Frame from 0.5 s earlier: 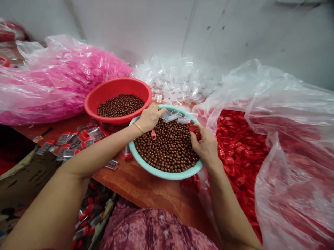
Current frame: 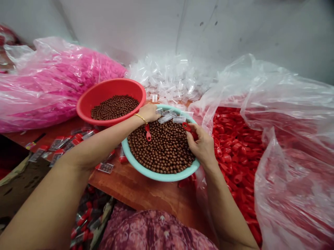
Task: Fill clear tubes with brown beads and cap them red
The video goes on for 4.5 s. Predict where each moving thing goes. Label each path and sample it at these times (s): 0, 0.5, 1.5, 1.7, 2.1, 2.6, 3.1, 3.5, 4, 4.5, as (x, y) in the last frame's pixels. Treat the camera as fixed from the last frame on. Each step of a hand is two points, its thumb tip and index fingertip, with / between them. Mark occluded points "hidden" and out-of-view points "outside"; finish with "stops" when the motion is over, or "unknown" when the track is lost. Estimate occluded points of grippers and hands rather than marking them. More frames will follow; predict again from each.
clear plastic tube: (159, 112) (160, 117) (164, 134) (161, 133) (162, 136) (159, 136) (160, 136) (160, 137) (160, 141) (166, 147)
red plastic cap: (186, 126) (186, 127) (179, 131) (178, 128) (171, 130) (174, 130) (166, 131) (164, 134) (163, 139) (169, 146)
left hand: (161, 114)/(156, 112) (158, 146)/(159, 148) (172, 142)/(171, 137) (169, 141)/(167, 137) (164, 145)/(167, 140) (162, 147)/(166, 141) (166, 146)/(168, 138) (163, 146)/(164, 142) (163, 147)/(162, 146) (166, 154)/(165, 152)
right hand: (187, 132)/(185, 125) (187, 133)/(185, 125) (177, 135)/(180, 132) (174, 133)/(176, 129) (168, 138)/(168, 130) (167, 137)/(170, 134) (172, 136)/(165, 125) (169, 140)/(162, 129) (169, 145)/(160, 136) (170, 120)/(156, 115)

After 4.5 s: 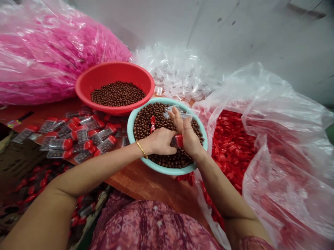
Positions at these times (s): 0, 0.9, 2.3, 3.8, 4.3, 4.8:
clear plastic tube: (174, 142) (98, 138) hidden hidden hidden hidden
red plastic cap: (180, 141) (106, 138) hidden hidden hidden hidden
clear plastic tube: (186, 116) (182, 123) (145, 124) (177, 132) (173, 132) (173, 134)
red plastic cap: (153, 124) (153, 124) (151, 124) (194, 130) (185, 135) (181, 132)
left hand: (173, 149)/(171, 147) (104, 136)/(97, 137) (146, 127)/(144, 126) (179, 140)/(179, 138) (180, 143)/(178, 138) (178, 144)/(175, 140)
right hand: (185, 115)/(166, 108) (181, 126)/(185, 123) (149, 129)/(154, 129) (186, 132)/(186, 126) (184, 138)/(177, 130) (187, 136)/(181, 130)

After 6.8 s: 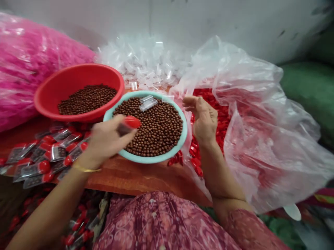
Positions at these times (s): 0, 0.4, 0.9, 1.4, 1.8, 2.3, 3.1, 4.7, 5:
clear plastic tube: (124, 128) (67, 143) hidden hidden hidden hidden hidden hidden hidden
red plastic cap: (132, 122) (77, 136) hidden hidden hidden hidden hidden hidden hidden
clear plastic tube: (148, 105) (148, 105) (148, 105) (148, 105) (151, 102) (142, 113) (136, 128) (155, 119) (154, 117)
red plastic cap: hidden hidden hidden (197, 106) (167, 108) (165, 110) (162, 113) (161, 109) (162, 106)
red plastic cap: hidden hidden hidden (190, 108) (163, 110) (164, 112) (167, 116) stops
left hand: (132, 131)/(127, 127) (80, 143)/(74, 137) unknown
right hand: (200, 102)/(180, 102) (196, 140)/(206, 130) (199, 125)/(200, 121) (193, 106)/(191, 104) (159, 114)/(162, 107) (151, 111)/(149, 112) (149, 99)/(152, 95) (163, 109)/(155, 110) (163, 109)/(156, 105)

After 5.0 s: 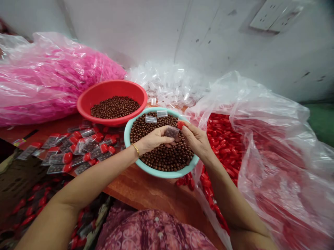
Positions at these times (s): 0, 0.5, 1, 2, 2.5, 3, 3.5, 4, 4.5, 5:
clear plastic tube: (172, 132) (169, 139) (173, 147) (96, 145) hidden hidden hidden hidden hidden hidden
red plastic cap: (181, 124) (174, 134) (179, 146) (102, 142) hidden hidden hidden hidden hidden hidden
red plastic cap: (186, 135) (186, 135) (186, 135) (183, 128) (182, 127) (183, 127) (181, 128) (182, 127) (184, 126) (184, 125)
clear plastic tube: (151, 119) (151, 119) (151, 119) (151, 119) (154, 120) (153, 136) (157, 135) (160, 135) (163, 134) (166, 129)
left hand: (178, 142)/(179, 134) (175, 145)/(172, 142) (177, 154)/(172, 154) (98, 142)/(97, 144) (152, 121)/(153, 120) (157, 131)/(160, 137) (149, 132)/(146, 134) (160, 136)/(158, 138) (163, 138)/(166, 139) (169, 136)/(170, 129)
right hand: (182, 127)/(175, 122) (174, 140)/(168, 130) (192, 121)/(172, 120) (183, 131)/(184, 130) (182, 132)/(181, 129) (183, 131)/(181, 128) (181, 132)/(179, 128) (182, 131)/(180, 128) (183, 130)/(181, 127) (186, 127)/(180, 124)

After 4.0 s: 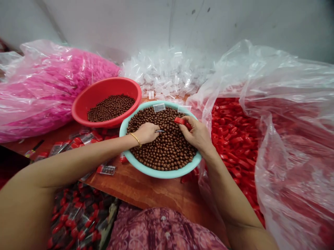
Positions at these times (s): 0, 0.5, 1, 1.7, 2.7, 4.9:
red plastic cap: (180, 121) (181, 119) (181, 118) (165, 124) (170, 145) hidden
clear plastic tube: (159, 131) (162, 130) (161, 125) (161, 130) (166, 145) hidden
left hand: (158, 133)/(157, 134) (162, 134)/(165, 135) (165, 133)/(165, 125) (169, 139)/(164, 135) (164, 151)/(163, 146) unknown
right hand: (180, 125)/(178, 122) (181, 124)/(179, 121) (183, 120)/(178, 117) (170, 130)/(161, 120) (159, 124)/(153, 114) unknown

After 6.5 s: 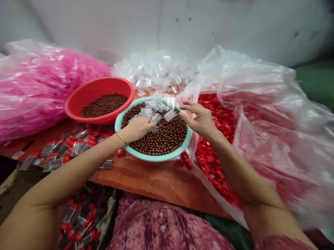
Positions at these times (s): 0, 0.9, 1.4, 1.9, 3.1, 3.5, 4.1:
clear plastic tube: (154, 128) (159, 129) (157, 126) (153, 122) (154, 118) (156, 122) (156, 124)
red plastic cap: hidden hidden (224, 149) (217, 143) (215, 138) (220, 131) (166, 125)
left hand: (150, 128)/(153, 127) (154, 132)/(155, 133) (161, 133)/(160, 127) (158, 128)/(159, 122) (160, 126)/(160, 119) (161, 129)/(163, 122) (161, 133)/(163, 126)
right hand: (179, 114)/(178, 109) (202, 157)/(205, 154) (223, 140)/(220, 146) (216, 147)/(214, 145) (214, 141)/(212, 142) (208, 130)/(211, 131) (161, 128)/(154, 120)

